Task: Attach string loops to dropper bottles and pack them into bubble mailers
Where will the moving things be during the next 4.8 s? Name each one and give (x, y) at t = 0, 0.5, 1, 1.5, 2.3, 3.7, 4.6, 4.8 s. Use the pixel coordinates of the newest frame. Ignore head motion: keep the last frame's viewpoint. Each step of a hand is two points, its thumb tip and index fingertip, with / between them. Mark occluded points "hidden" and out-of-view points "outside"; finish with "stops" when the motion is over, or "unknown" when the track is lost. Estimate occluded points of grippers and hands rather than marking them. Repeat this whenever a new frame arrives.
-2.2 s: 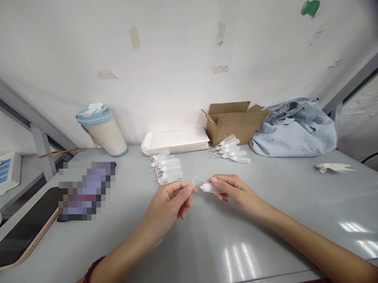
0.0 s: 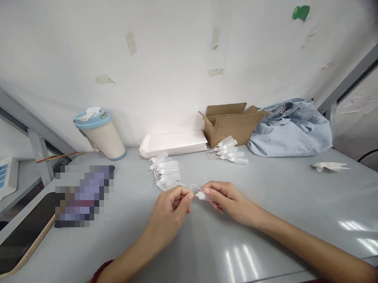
translucent dropper bottle with loop: (204, 196) (204, 194) (206, 196) (189, 176) (170, 178) hidden hidden hidden
translucent dropper bottle with loop: hidden hidden hidden hidden hidden hidden (213, 183) (210, 194)
left hand: (194, 193)/(192, 207) (210, 216)/(204, 209) (197, 196)/(196, 207) (176, 178)/(173, 189) (163, 175)/(150, 187) (181, 191)/(168, 201) (187, 181)/(190, 186) (189, 183)/(188, 196)
right hand: (204, 189)/(206, 203) (205, 189)/(201, 199) (205, 190)/(207, 203) (212, 178)/(208, 177) (235, 162)/(232, 157) (231, 157)/(228, 149) (211, 186)/(213, 187) (207, 197)/(208, 197)

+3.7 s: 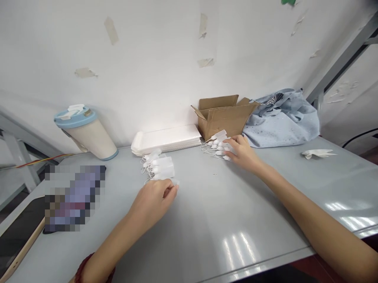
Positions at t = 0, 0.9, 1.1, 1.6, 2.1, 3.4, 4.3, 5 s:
translucent dropper bottle with loop: hidden (208, 177) (205, 188) (204, 193) (201, 193) (200, 196) (198, 184) (192, 180)
left hand: (176, 186)/(163, 198) (181, 176)/(185, 181) (184, 178)/(183, 191) (186, 183)/(185, 195) (190, 188)/(189, 202) (193, 193)/(193, 204) (186, 185)/(186, 198) (177, 179)/(174, 192)
right hand: (225, 151)/(222, 143) (205, 179)/(207, 181) (202, 191)/(203, 191) (199, 198)/(202, 196) (198, 196)/(200, 196) (198, 199)/(201, 199) (201, 187)/(196, 186) (201, 185)/(196, 177)

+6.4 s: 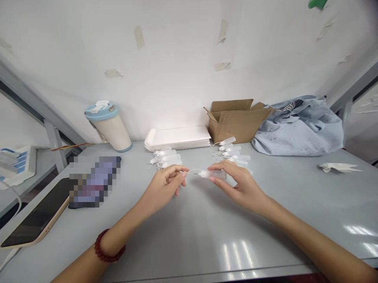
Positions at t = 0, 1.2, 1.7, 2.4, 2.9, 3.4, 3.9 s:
translucent dropper bottle with loop: (213, 175) (210, 178) (210, 178) (210, 183) (207, 186) (208, 184) (191, 184)
left hand: (188, 172)/(190, 174) (190, 177)/(195, 189) (192, 176)/(195, 188) (194, 183)/(195, 198) (195, 188)/(194, 201) (195, 186)/(194, 196) (179, 189)/(170, 201)
right hand: (212, 178)/(208, 171) (211, 182)/(206, 175) (211, 182)/(207, 176) (212, 186)/(206, 184) (210, 186)/(204, 187) (210, 185)/(204, 184) (216, 176)/(210, 169)

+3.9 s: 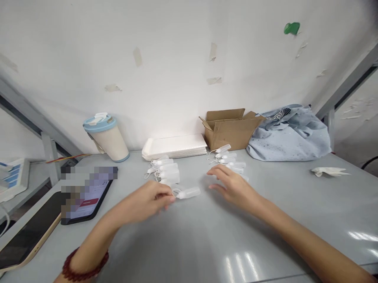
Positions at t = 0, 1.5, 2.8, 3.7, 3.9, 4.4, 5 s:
translucent dropper bottle with loop: hidden (211, 189) (209, 192) (208, 193) (206, 196) (205, 202) (155, 150)
left hand: (177, 199)/(168, 212) (192, 196)/(195, 199) (193, 194)/(196, 202) (191, 192)/(194, 203) (192, 195)/(195, 207) (195, 201)/(196, 214) (145, 157)/(148, 161)
right hand: (213, 184)/(207, 177) (208, 190)/(205, 194) (207, 188)/(205, 198) (205, 189)/(203, 199) (203, 191)/(202, 201) (202, 198)/(200, 202) (228, 161)/(224, 158)

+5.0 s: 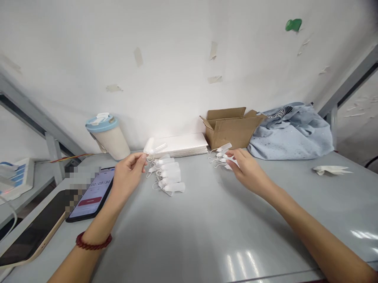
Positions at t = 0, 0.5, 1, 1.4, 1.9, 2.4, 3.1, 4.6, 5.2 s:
translucent dropper bottle with loop: (156, 149) (179, 157) stops
translucent dropper bottle with loop: (233, 167) (232, 166) (226, 168) (209, 183) (206, 190) (204, 188) (204, 189) (202, 188) (201, 194)
left hand: (146, 156)/(149, 160) (151, 164)/(153, 162) (165, 171)/(169, 168) (190, 187)/(191, 177) (184, 179)/(185, 189) (187, 185)/(191, 195) (189, 184)/(193, 194) (191, 189)/(196, 191) (192, 195)/(193, 204)
right hand: (228, 159)/(225, 157) (237, 165)/(233, 163) (229, 171)/(226, 172) (212, 182)/(207, 187) (210, 188)/(202, 193) (209, 187)/(199, 190) (208, 187)/(199, 191) (207, 185)/(200, 191) (204, 190)/(196, 196)

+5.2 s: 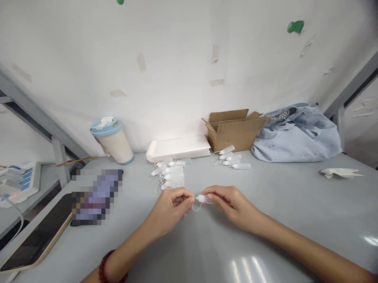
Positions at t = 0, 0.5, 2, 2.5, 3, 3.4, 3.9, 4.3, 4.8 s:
translucent dropper bottle with loop: (205, 199) (163, 165) hidden hidden hidden hidden hidden hidden hidden
translucent dropper bottle with loop: (242, 166) hidden (220, 192) (220, 197) (218, 198) (218, 198) (218, 199) (218, 199) (216, 201)
left hand: (196, 199)/(197, 208) (155, 162)/(147, 154) (191, 195)/(194, 184) (192, 191)/(195, 194) (196, 196)/(197, 206) (196, 195)/(198, 206) (196, 195)/(198, 206) (197, 198)/(199, 208) (198, 202)/(200, 215)
right hand: (208, 194)/(200, 200) (223, 172)/(218, 165) (216, 194)/(210, 195) (216, 200)/(208, 201) (214, 201)/(205, 201) (213, 201)/(204, 199) (213, 202)/(204, 201) (213, 201)/(204, 201) (213, 207)/(202, 205)

